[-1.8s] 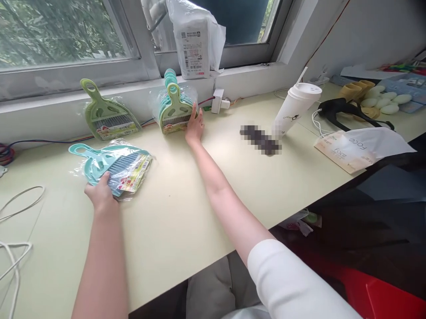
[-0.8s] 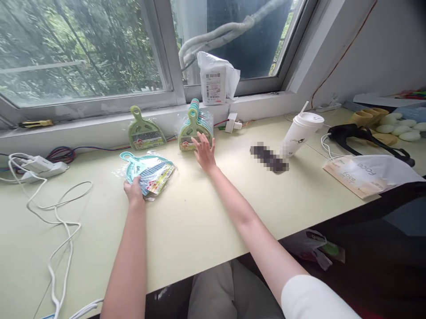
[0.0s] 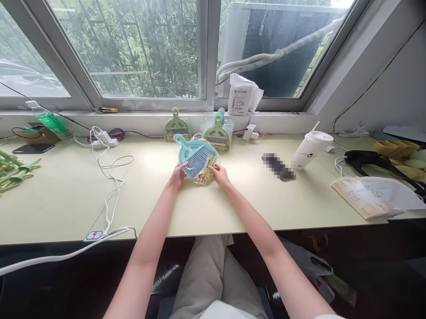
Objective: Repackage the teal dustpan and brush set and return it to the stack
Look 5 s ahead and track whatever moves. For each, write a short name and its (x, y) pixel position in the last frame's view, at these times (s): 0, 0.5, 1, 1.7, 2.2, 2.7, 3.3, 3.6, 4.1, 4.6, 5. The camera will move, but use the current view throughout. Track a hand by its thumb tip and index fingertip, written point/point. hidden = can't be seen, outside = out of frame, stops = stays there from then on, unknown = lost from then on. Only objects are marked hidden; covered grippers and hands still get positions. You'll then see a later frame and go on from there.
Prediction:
teal dustpan: (196, 159) (204, 166) (201, 173) (205, 163) (203, 174) (200, 167) (195, 174) stops
small teal hand brush: (198, 159) (206, 166) (204, 172) (207, 163) (205, 174) (231, 162) (241, 174) stops
colorful paper label: (206, 169) (217, 166) (218, 169) (222, 166) (260, 162) stops
clear plastic bag: (197, 160) (200, 166) (184, 159) (151, 164) stops
black smartphone: (279, 167) (279, 167) (279, 167) (279, 167) (279, 167) (279, 167) (278, 165) (279, 167) (289, 193) (274, 208) (274, 208)
left hand: (189, 162)/(189, 158) (190, 161)/(192, 166) (182, 156)/(178, 151) (190, 158)/(190, 157) (196, 161)/(197, 164) (187, 158)/(190, 158) (171, 163)/(176, 158) (172, 163)/(176, 158) (175, 165)/(180, 159) (177, 164)/(180, 158) (179, 163)/(183, 158)
right hand: (208, 166)/(209, 167) (214, 164)/(218, 162) (211, 168)/(211, 163) (217, 161)/(219, 162) (228, 154)/(226, 156) (229, 152)/(223, 157) (265, 162)/(276, 157) (277, 175)/(295, 164) (286, 205)/(303, 195) (297, 235)/(294, 223) (293, 233)/(284, 223)

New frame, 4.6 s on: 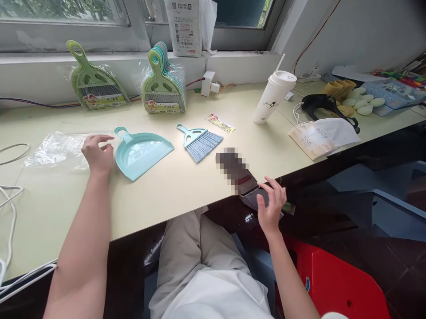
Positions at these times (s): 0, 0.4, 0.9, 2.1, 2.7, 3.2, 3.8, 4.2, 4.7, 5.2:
left hand: (110, 144)/(112, 136) (112, 143)/(117, 135) (113, 145)/(117, 135) (111, 143)/(112, 133) (114, 142)/(114, 133) (110, 145)/(105, 131) (113, 143)/(101, 129) (113, 144)/(104, 129) (114, 144)/(105, 130) (112, 144)/(107, 131)
right hand: (259, 195)/(257, 183) (255, 194)/(247, 185) (262, 191)/(249, 189) (254, 174)/(241, 172) (270, 174)/(254, 181) (257, 179)/(246, 178) (250, 171)/(241, 170) (247, 169)/(237, 168) (256, 163)/(245, 166) (241, 172)/(232, 173)

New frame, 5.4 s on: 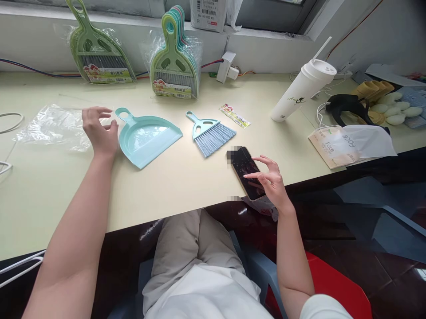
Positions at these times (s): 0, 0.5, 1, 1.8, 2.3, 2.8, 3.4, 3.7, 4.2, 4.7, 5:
teal dustpan: (148, 140) (148, 140) (151, 141) (170, 146) (179, 149) (154, 133) stops
small teal hand brush: (211, 134) (211, 134) (211, 134) (193, 144) (180, 151) (157, 133) stops
black smartphone: (248, 173) (247, 167) (273, 142) (273, 142) (273, 142) (269, 136) (254, 169) (230, 178) stops
left hand: (113, 124)/(109, 110) (116, 122)/(108, 110) (130, 131)/(132, 133) (148, 137)/(152, 147) (151, 139)/(163, 139) (116, 131)/(129, 120) (116, 122)/(122, 108) (119, 125)/(121, 106) (123, 125)/(127, 110) (125, 125)/(130, 112) (124, 126)/(131, 111)
right hand: (256, 175)/(244, 178) (243, 179)/(256, 150) (235, 127)/(236, 118) (180, 134)/(184, 133) (163, 138)/(169, 141) (267, 125)/(276, 119) (248, 182)/(276, 161) (227, 196)/(257, 170) (248, 171)/(234, 169) (245, 177)/(233, 174) (252, 180)/(235, 179)

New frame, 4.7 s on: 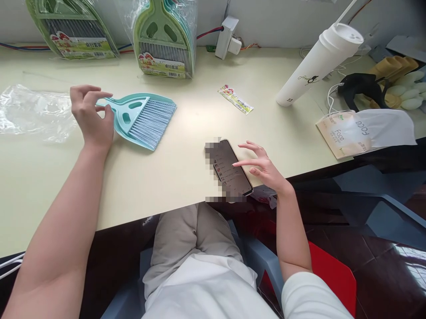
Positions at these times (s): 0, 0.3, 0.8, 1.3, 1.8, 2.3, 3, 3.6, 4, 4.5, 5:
teal dustpan: (144, 120) (144, 120) (144, 120) (144, 120) (144, 120) (144, 120) (144, 120) (140, 121) (129, 115) (122, 110) (130, 109)
small teal hand brush: (147, 120) (147, 120) (147, 120) (147, 120) (147, 120) (147, 120) (147, 120) (143, 121) (131, 117) (124, 112) (132, 111)
colorful paper label: (236, 99) (236, 99) (236, 99) (236, 99) (236, 99) (236, 99) (236, 99) (236, 99) (225, 102) (200, 109) (199, 112)
black smartphone: (230, 169) (230, 169) (230, 169) (230, 169) (230, 169) (230, 169) (230, 169) (277, 143) (291, 140) stops
left hand: (107, 110)/(112, 93) (107, 111)/(112, 93) (103, 110)/(115, 96) (101, 111)/(117, 98) (104, 110)/(115, 97) (103, 109)/(113, 99) (103, 114)/(110, 97) (118, 122)/(112, 130) (102, 110)/(94, 107) (91, 96)/(97, 93) (123, 113)/(119, 104)
right hand: (246, 170)/(232, 166) (253, 173)/(235, 171) (247, 174)/(233, 166) (248, 173)/(234, 167) (244, 170)/(236, 175) (241, 172)/(232, 165) (243, 161)/(253, 136) (266, 148)/(276, 119) (207, 103)/(205, 99) (186, 114)/(187, 105) (190, 111)/(191, 109)

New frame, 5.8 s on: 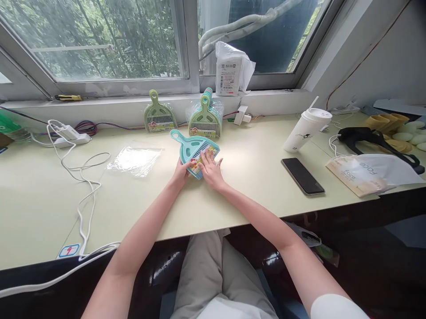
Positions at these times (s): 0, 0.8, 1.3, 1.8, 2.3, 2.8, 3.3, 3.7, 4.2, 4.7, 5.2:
teal dustpan: (198, 154) (206, 153) (206, 157) (208, 156) (205, 151) (211, 145) (210, 145) stops
small teal hand brush: (198, 154) (206, 153) (207, 157) (208, 156) (206, 151) (212, 145) (210, 145) stops
colorful paper label: (204, 159) (211, 155) (212, 158) (213, 159) (210, 154) (216, 151) (214, 151) stops
clear plastic bag: (135, 160) (133, 160) (167, 157) (170, 151) (180, 137) (197, 136) (196, 135) (194, 139) (197, 143) (206, 145) (207, 145)
left hand: (196, 162)/(193, 153) (154, 153)/(148, 147) (174, 162)/(172, 159) (170, 158)/(173, 157) (183, 150)/(167, 140) (203, 156)/(206, 153) (203, 158)/(204, 153) (196, 155)/(203, 152) (203, 158)/(203, 152) (207, 161)/(209, 157) (203, 160)/(200, 152)
right hand: (199, 162)/(200, 150) (210, 155)/(216, 154) (213, 159)/(216, 155) (214, 159)/(217, 155) (210, 155)/(213, 153) (215, 152)/(219, 151) stops

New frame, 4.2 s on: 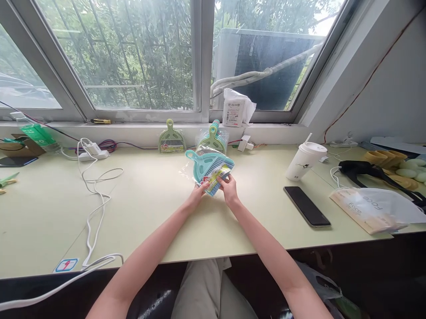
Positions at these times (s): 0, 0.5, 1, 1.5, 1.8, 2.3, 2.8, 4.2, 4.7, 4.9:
colorful paper label: (216, 175) (218, 176) (218, 174) (218, 174) (218, 175) (218, 175) (219, 173) (211, 176) (211, 178) (208, 181)
clear plastic bag: (204, 165) (212, 168) (213, 168) (213, 167) (213, 169) (212, 169) (213, 167) (208, 172) stops
left hand: (209, 180)/(209, 174) (213, 183)/(214, 179) (209, 181)/(206, 174) (209, 181)/(205, 174) (211, 184)/(205, 176) (209, 183)/(204, 174) (211, 182)/(211, 177) (201, 184)/(201, 183) stops
right hand: (217, 176)/(221, 173) (219, 175)/(222, 173) (218, 174)/(222, 172) (219, 175)/(220, 173) (220, 175)/(221, 173) (220, 174)/(219, 172) (220, 174)/(222, 172) (229, 169)/(225, 171) (229, 171)/(225, 164) (223, 174)/(228, 163)

